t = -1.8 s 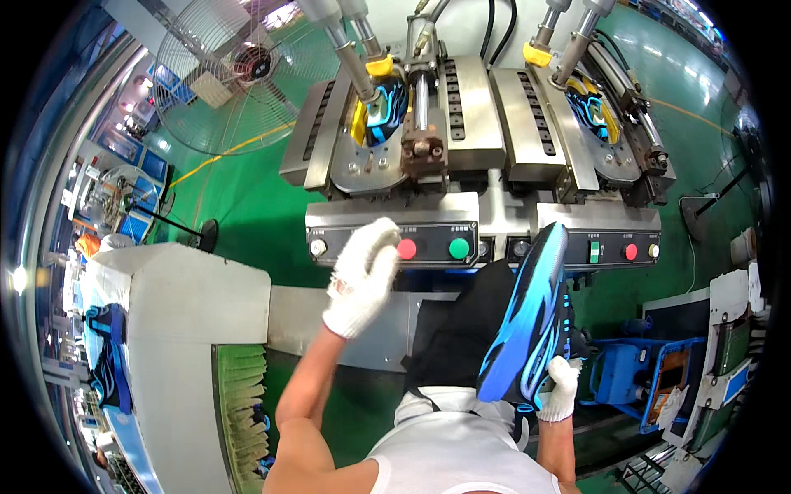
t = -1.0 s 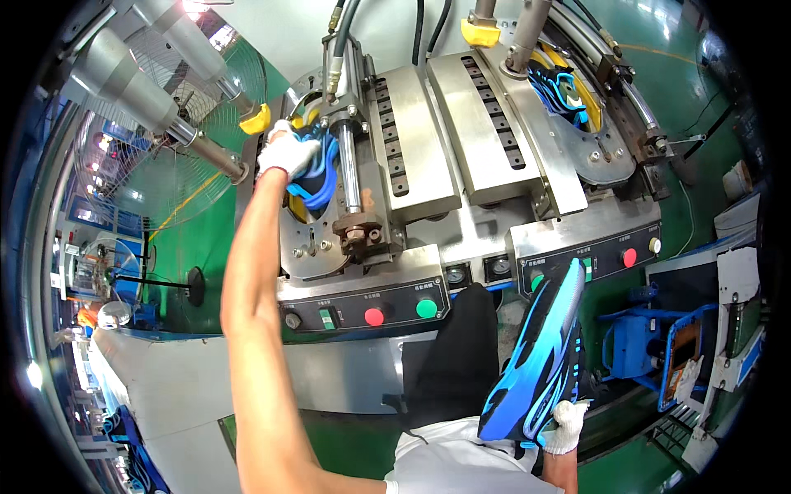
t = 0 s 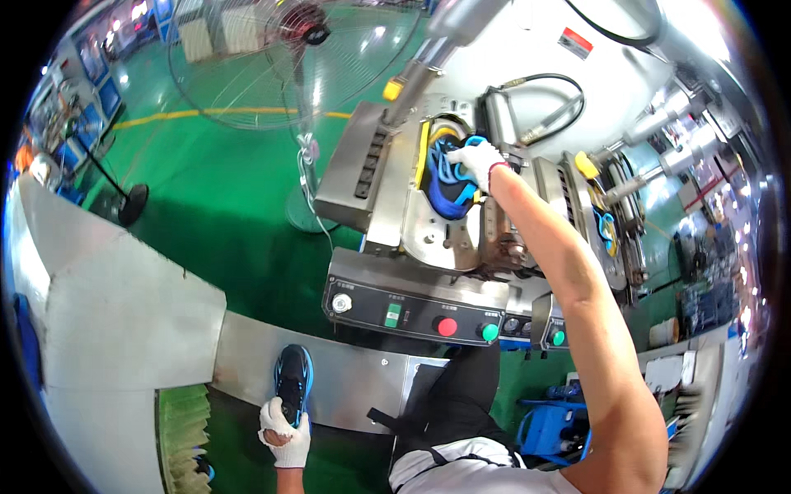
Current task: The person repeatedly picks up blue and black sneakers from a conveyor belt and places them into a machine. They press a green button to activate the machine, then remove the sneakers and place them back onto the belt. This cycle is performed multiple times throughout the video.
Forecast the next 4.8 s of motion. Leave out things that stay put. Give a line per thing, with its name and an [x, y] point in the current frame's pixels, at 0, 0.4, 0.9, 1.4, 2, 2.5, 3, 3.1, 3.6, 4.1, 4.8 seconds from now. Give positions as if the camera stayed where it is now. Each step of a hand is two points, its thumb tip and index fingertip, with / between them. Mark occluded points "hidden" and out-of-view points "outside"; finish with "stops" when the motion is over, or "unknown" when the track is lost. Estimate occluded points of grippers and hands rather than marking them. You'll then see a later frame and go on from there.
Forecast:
blue and black sneaker: [454, 177] [445, 179] [479, 171] [479, 171] [479, 171] hidden hidden hidden hidden hidden hidden
blue and black sneaker: [293, 383] [293, 386] [305, 397] [388, 421] [653, 426] [680, 398] [679, 398] [683, 391] [683, 391] hidden hidden
left hand: [302, 419]/[276, 402] [301, 425]/[277, 409] [298, 423]/[272, 401] [355, 396]/[351, 388] [624, 447]/[646, 431] [505, 425]/[517, 407] [500, 423]/[504, 406] [496, 424]/[499, 407] [433, 411]/[429, 400] outside [188, 434]/[176, 430]
right hand: [446, 153]/[450, 153] [437, 162]/[447, 160] [469, 279]/[482, 232] [448, 410]/[471, 353] [598, 438]/[610, 433] [675, 393]/[674, 407] [673, 401]/[674, 406] [666, 395]/[670, 399] [486, 389]/[478, 374] [442, 364]/[436, 355] [446, 370]/[442, 358]

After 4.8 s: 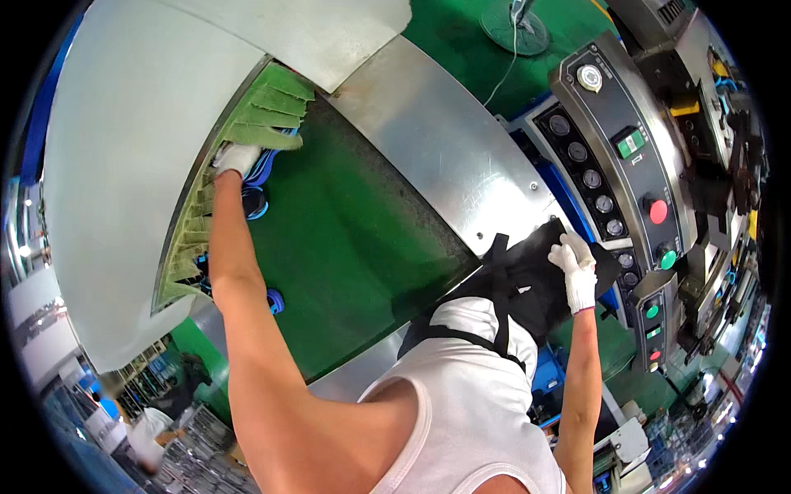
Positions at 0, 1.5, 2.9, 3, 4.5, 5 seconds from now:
blue and black sneaker: [724, 280] [724, 280] [719, 265] [719, 264] [566, 300] [574, 304]
blue and black sneaker: [268, 301] [360, 256] [602, 391] [601, 388] [723, 267] [748, 297]
blue and black sneaker: [262, 161] [320, 196] stops
left hand: [256, 145]/[243, 139] [356, 265]/[334, 244] [728, 265]/[734, 259] [728, 263]/[733, 259] [562, 319]/[574, 332] [571, 302]/[587, 319]
right hand: [566, 244]/[566, 231] [558, 239]/[554, 228] [584, 408]/[581, 384] [583, 406]/[580, 382] [719, 261]/[718, 268] [639, 284]/[668, 282]

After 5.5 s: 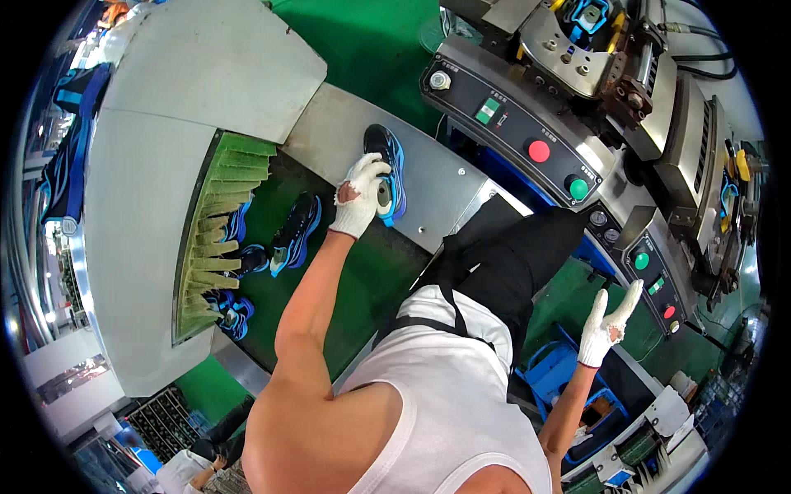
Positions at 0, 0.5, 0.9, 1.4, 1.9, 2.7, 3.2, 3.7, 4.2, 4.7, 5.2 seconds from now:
blue and black sneaker: [586, 17] [586, 17] [586, 17] [586, 17] [572, 16] [318, 140] [321, 144] [322, 147] [526, 254] [634, 444] [627, 452]
blue and black sneaker: [297, 232] [301, 231] [330, 205] [567, 255] [592, 289] [577, 15] [573, 33] [583, 23] stops
left hand: [377, 184]/[384, 173] [307, 236]/[289, 221] [333, 218]/[321, 191] [572, 33]/outside [580, 3]/outside [310, 152]/[290, 135] [315, 168]/[297, 151] [309, 154]/[292, 139] [501, 247]/[507, 209] [608, 433]/[642, 431] [525, 294]/[544, 275]
right hand: [606, 292]/[639, 281] [537, 272]/[551, 250] [479, 226]/[462, 219] [584, 278]/[570, 254] [590, 330]/[596, 294] [582, 5]/[586, 11] [570, 19]/[580, 25] [508, 196]/[538, 156] [472, 306]/[528, 275] [621, 418]/[622, 457] [636, 458]/[622, 466]

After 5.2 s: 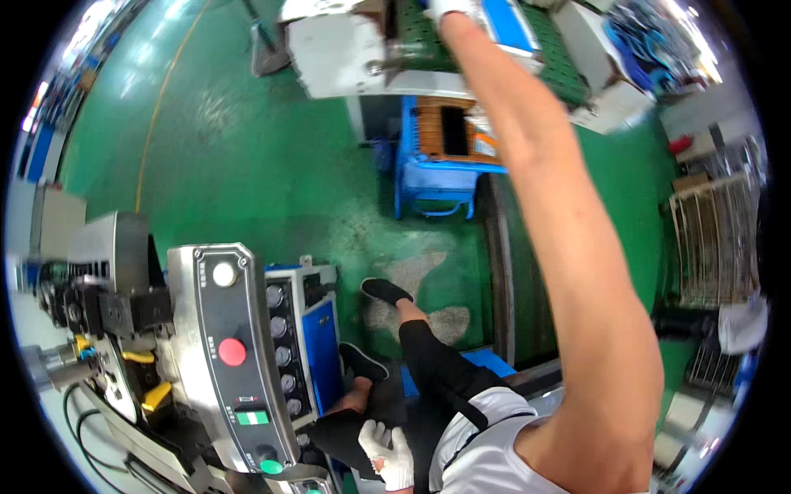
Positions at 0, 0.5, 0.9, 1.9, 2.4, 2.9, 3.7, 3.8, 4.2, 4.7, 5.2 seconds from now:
left hand: [398, 432]/[369, 424] [398, 457]/[382, 453] outside unknown
right hand: outside [403, 71]/[413, 48] outside unknown

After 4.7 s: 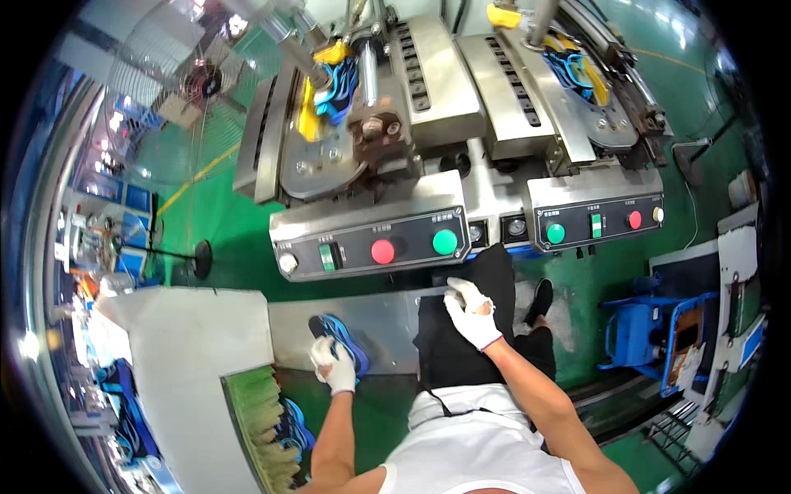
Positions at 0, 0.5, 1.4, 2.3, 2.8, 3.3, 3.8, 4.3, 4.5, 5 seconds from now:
blue and black sneaker: [339, 346] [337, 347] [518, 352] hidden hidden hidden hidden hidden hidden hidden
blue and black sneaker: [319, 457] [319, 457] [319, 457] [319, 457] [319, 457] [319, 457] [333, 463] [359, 418] [390, 364] [626, 323]
left hand: [338, 346]/[333, 340] [347, 360]/[315, 344] [517, 324]/[514, 320] [525, 368]/[539, 344] [507, 348]/[509, 332] [268, 421]/[271, 425] [348, 473]/[323, 462] [359, 423]/[347, 420] [385, 390]/[367, 354] [592, 114]/[589, 79]
right hand: [449, 299]/[450, 283] [456, 296]/[458, 283] [498, 383]/[528, 328] unknown

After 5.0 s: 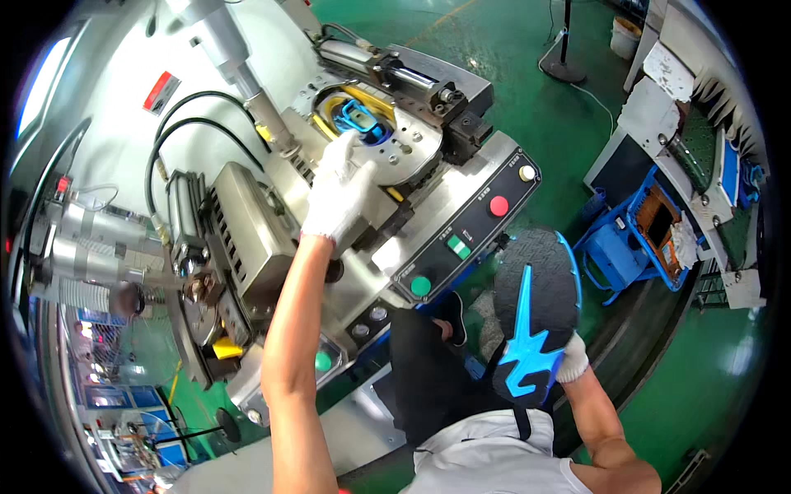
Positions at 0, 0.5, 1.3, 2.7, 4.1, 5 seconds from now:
blue and black sneaker: [360, 121] [358, 124] [426, 387] [459, 372] hidden hidden
blue and black sneaker: [538, 316] [539, 287] [367, 120] [327, 142] hidden hidden
blue and black sneaker: outside outside outside outside outside [357, 456]
left hand: [371, 167]/[352, 133] [338, 98]/[335, 91] [421, 417]/[432, 403] [460, 376]/[463, 364] [349, 459]/[347, 461] [359, 474]/[353, 467]
right hand: [537, 331]/[523, 315] [569, 318]/[552, 295] [358, 114]/[372, 97] [488, 419]/[504, 357] [608, 236]/[608, 229] [375, 413]/[379, 406]

